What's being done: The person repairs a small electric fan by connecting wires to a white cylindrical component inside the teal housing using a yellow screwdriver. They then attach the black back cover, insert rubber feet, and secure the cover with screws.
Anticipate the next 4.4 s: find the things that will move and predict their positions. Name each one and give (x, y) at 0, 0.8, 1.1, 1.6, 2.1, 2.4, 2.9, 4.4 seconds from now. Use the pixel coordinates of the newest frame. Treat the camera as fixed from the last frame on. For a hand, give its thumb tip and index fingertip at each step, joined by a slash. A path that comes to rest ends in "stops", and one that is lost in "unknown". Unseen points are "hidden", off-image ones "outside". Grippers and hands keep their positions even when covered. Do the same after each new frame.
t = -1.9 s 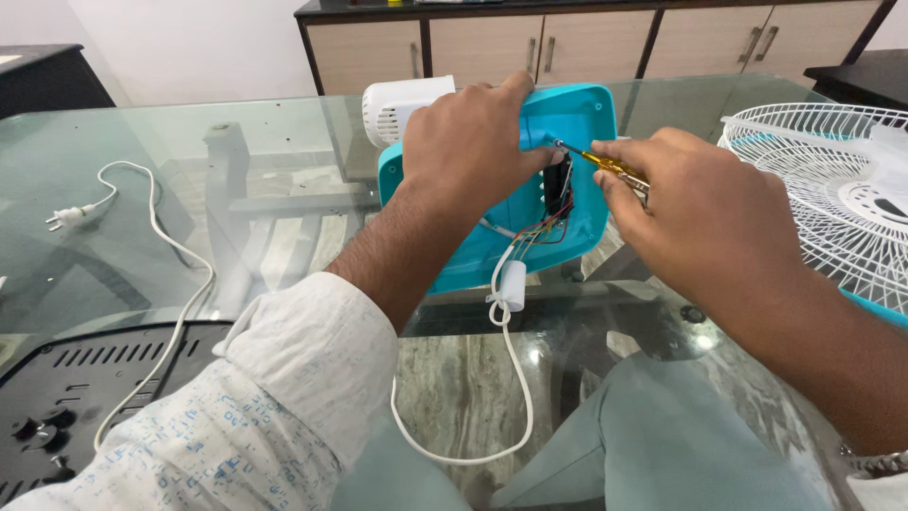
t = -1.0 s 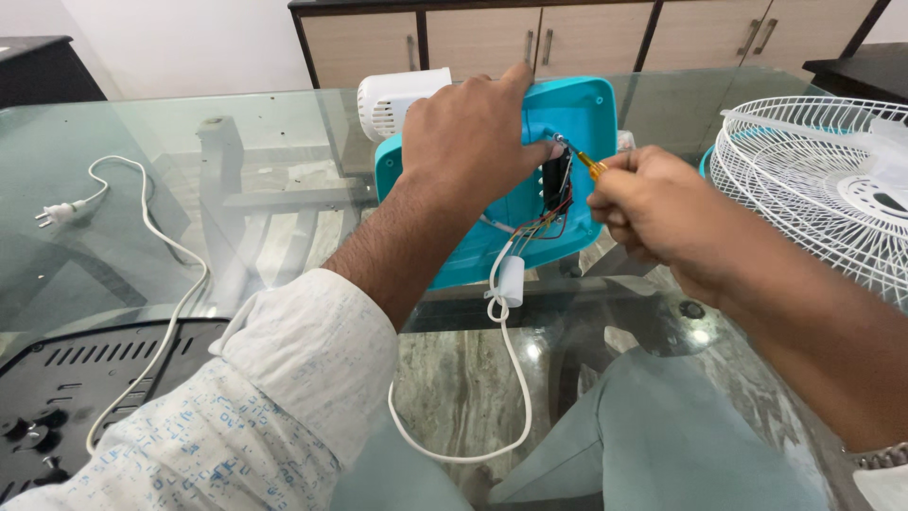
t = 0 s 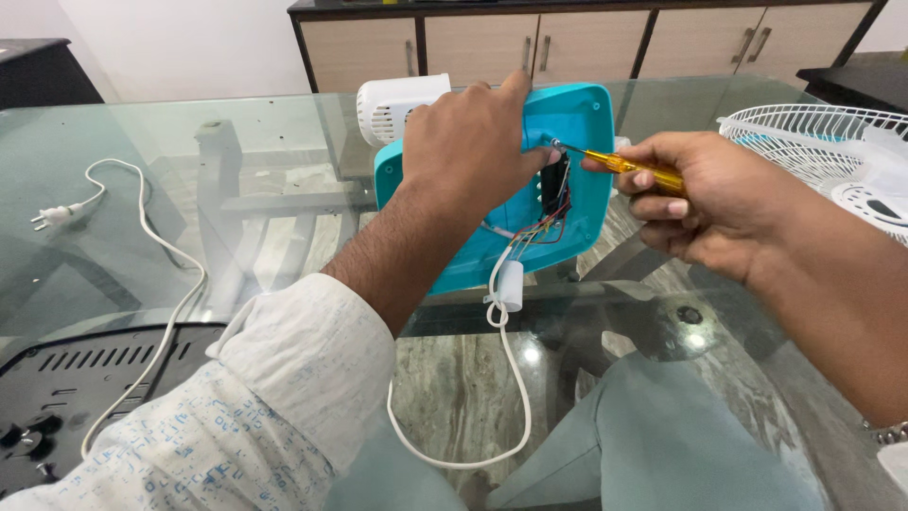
yellow screwdriver: (624, 166) (604, 180) (594, 158) (604, 163) (648, 174) (668, 123) (619, 241) (619, 241)
teal fan housing: (508, 199) (510, 200) (512, 199) (513, 203) (513, 202) (507, 194) (496, 184) (480, 180)
left hand: (554, 158)/(510, 107) (557, 158)/(513, 103) (557, 157)/(518, 98) (554, 160)/(514, 109) (553, 163)/(515, 105) (534, 149)/(510, 87) (417, 237)/(382, 197) (500, 366)/(463, 293)
right hand: (622, 141)/(634, 175) (607, 196)/(595, 179) (599, 165)/(579, 178) (622, 150)/(581, 162) (649, 149)/(603, 170) (668, 146)/(671, 137) (623, 138)/(603, 144) (513, 307)/(509, 260)

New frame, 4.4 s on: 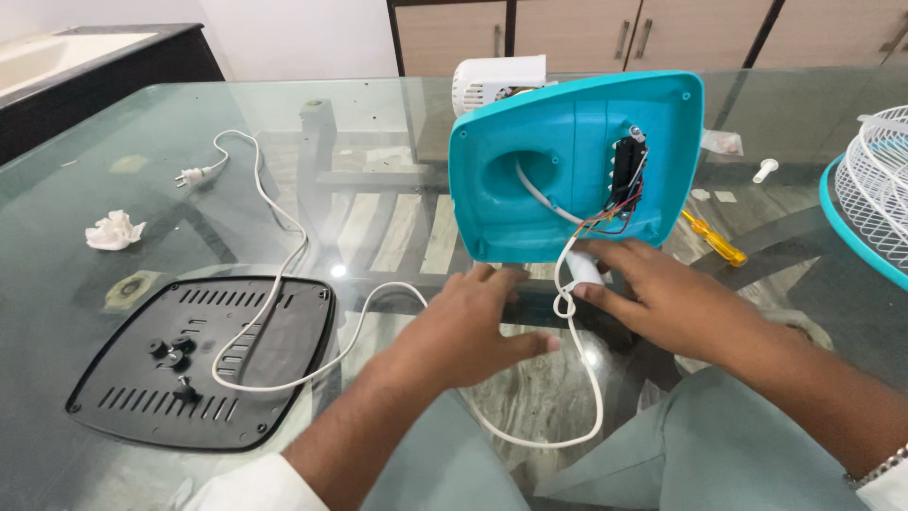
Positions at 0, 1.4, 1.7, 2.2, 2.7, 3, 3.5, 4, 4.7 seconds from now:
white cylindrical capacitor: (583, 268) (575, 199) (568, 196) (564, 204) (549, 202) (540, 200) (559, 177) (563, 182) (564, 182)
white power cord: (386, 285) (349, 210) (345, 217) (350, 218) stops
left hand: (560, 347)/(528, 273) (488, 193)/(495, 173) (483, 210)/(498, 191) (506, 218)/(514, 165) (542, 258)/(543, 189) (545, 229)/(541, 178) (556, 197)/(545, 182) (540, 187)/(529, 163) (540, 164)/(541, 153)
right hand: (577, 293)/(576, 246) (573, 223)/(569, 197) (578, 218)/(567, 195) (564, 229)/(581, 172) (562, 209)/(574, 204) (566, 206)/(556, 196) (556, 193)/(558, 164) (564, 179)/(571, 161) (563, 188)/(568, 162)

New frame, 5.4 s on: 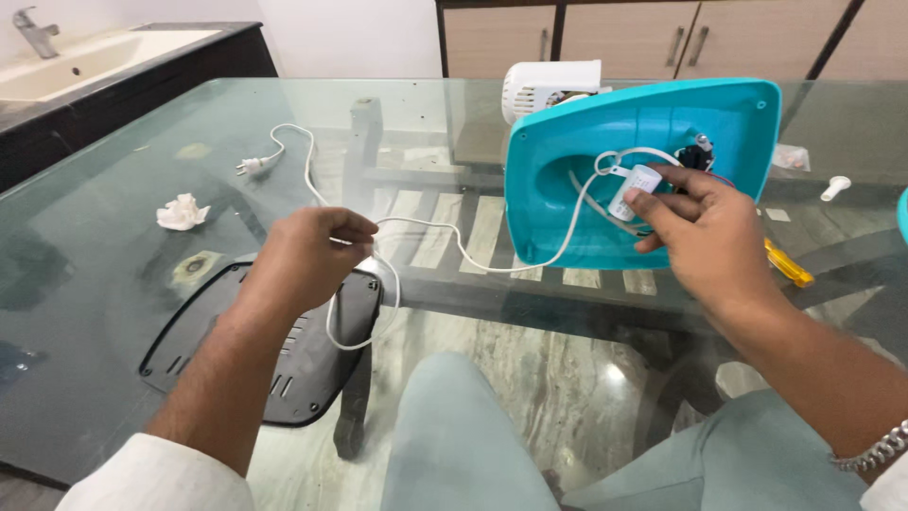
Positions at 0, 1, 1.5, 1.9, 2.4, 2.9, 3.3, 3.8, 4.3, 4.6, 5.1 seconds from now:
small silver screw: hidden hidden hidden hidden (595, 180) (589, 196) (593, 198) hidden hidden hidden (625, 209)
left hand: (366, 249)/(371, 234) (373, 282)/(372, 253) (463, 239)/(459, 208) (607, 189)/(597, 160) (594, 189)/(570, 164) (588, 203)/(555, 178) (596, 202)/(575, 193) (599, 196)/(586, 194) (604, 197)/(585, 198) (609, 202)/(590, 202) (622, 212)/(595, 198)
right hand: (633, 196)/(645, 177) (631, 193)/(642, 173) (636, 193)/(647, 173) (636, 200)/(643, 179) (621, 219)/(646, 191) (616, 228)/(640, 182) (617, 219)/(629, 181) (626, 213)/(638, 173) (631, 221)/(645, 179) (632, 219)/(650, 175) (646, 225)/(624, 198)

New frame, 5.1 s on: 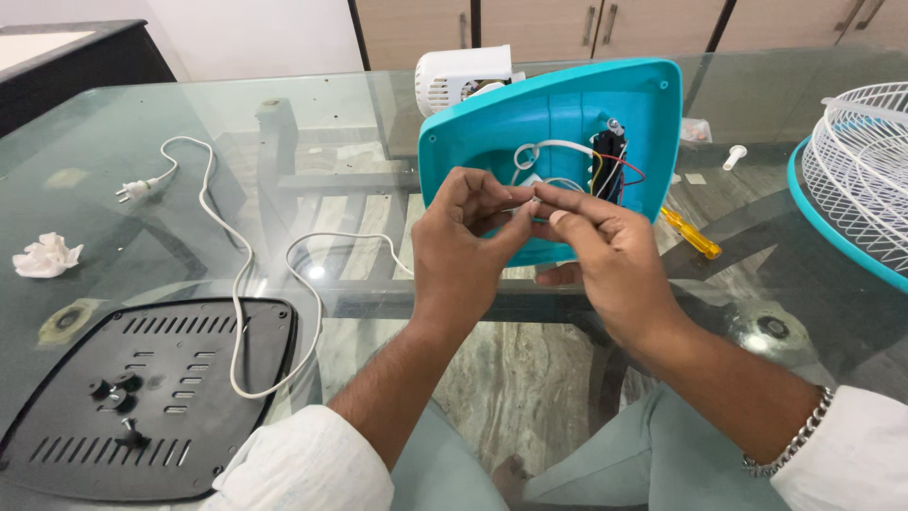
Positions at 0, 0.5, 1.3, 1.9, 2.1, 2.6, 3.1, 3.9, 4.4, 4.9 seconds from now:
white cylindrical capacitor: (531, 187) (519, 198) (512, 213) (519, 220) (524, 236) (529, 190) (522, 181) (529, 189) stops
small silver screw: (535, 200) hidden hidden hidden hidden hidden (535, 150) hidden hidden (544, 158)
left hand: (531, 204)/(503, 192) (526, 240)/(490, 164) (516, 239)/(511, 196) (516, 238)/(506, 215) (525, 253)/(520, 234) (529, 203)/(529, 189) (523, 180)/(498, 162) (533, 184)/(532, 149) (528, 177)/(527, 148) (526, 176)/(522, 150)
right hand: (556, 214)/(534, 188) (616, 156)/(610, 132) (542, 226)/(545, 204) (563, 163)/(563, 141) (542, 197)/(555, 161) (587, 158)/(599, 147) (556, 168)/(562, 147) (566, 127)/(565, 116) (578, 148)/(571, 128) (552, 175)/(577, 147)

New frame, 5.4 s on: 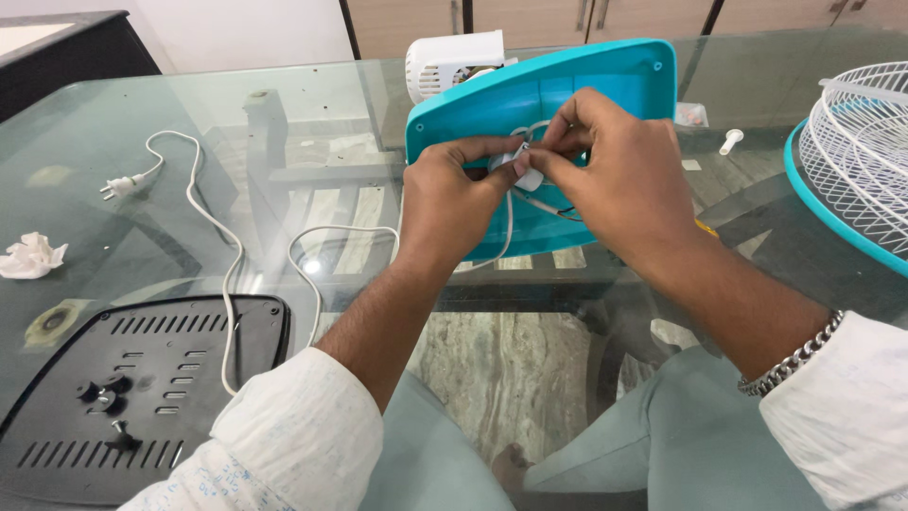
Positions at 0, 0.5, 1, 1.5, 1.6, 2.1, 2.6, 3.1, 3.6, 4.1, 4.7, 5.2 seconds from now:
yellow screwdriver: (705, 229) (705, 229) (705, 229) (705, 229) (705, 229) (705, 229) (705, 229) (705, 229) (705, 229) (705, 229) (688, 215) (679, 207)
right hand: (534, 153)/(556, 141) (538, 149)/(536, 135) (531, 157)/(542, 155) (535, 154)/(555, 166) (539, 159)/(551, 153) (537, 156)/(554, 160) (539, 152)/(564, 156) (539, 158)/(559, 160) (546, 150)/(565, 156) (534, 149)/(553, 152) (630, 106)/(658, 115) (679, 227)/(694, 209)

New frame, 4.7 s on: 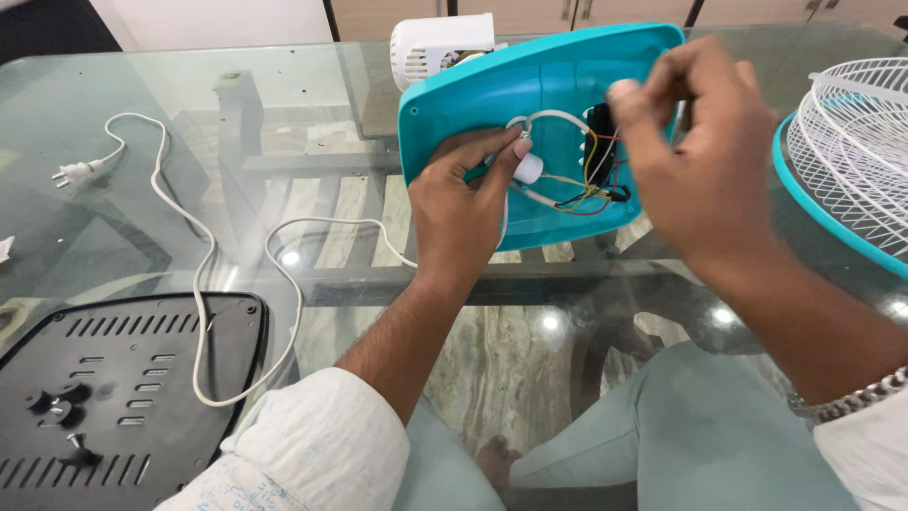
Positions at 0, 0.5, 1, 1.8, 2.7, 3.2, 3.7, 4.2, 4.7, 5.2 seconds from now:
yellow screwdriver: (678, 211) (668, 203) (740, 87) (609, 185) (596, 184) (595, 181) (597, 179) (568, 188) (581, 187) (577, 189)
right hand: (627, 99)/(654, 109) (668, 223)/(682, 205) (742, 115)/(745, 83) (586, 195)/(604, 162) (574, 200)/(581, 166) (576, 196)/(579, 166) (572, 196)/(575, 162) (556, 215)/(573, 167) (557, 203)/(570, 171) (561, 208)/(578, 174)

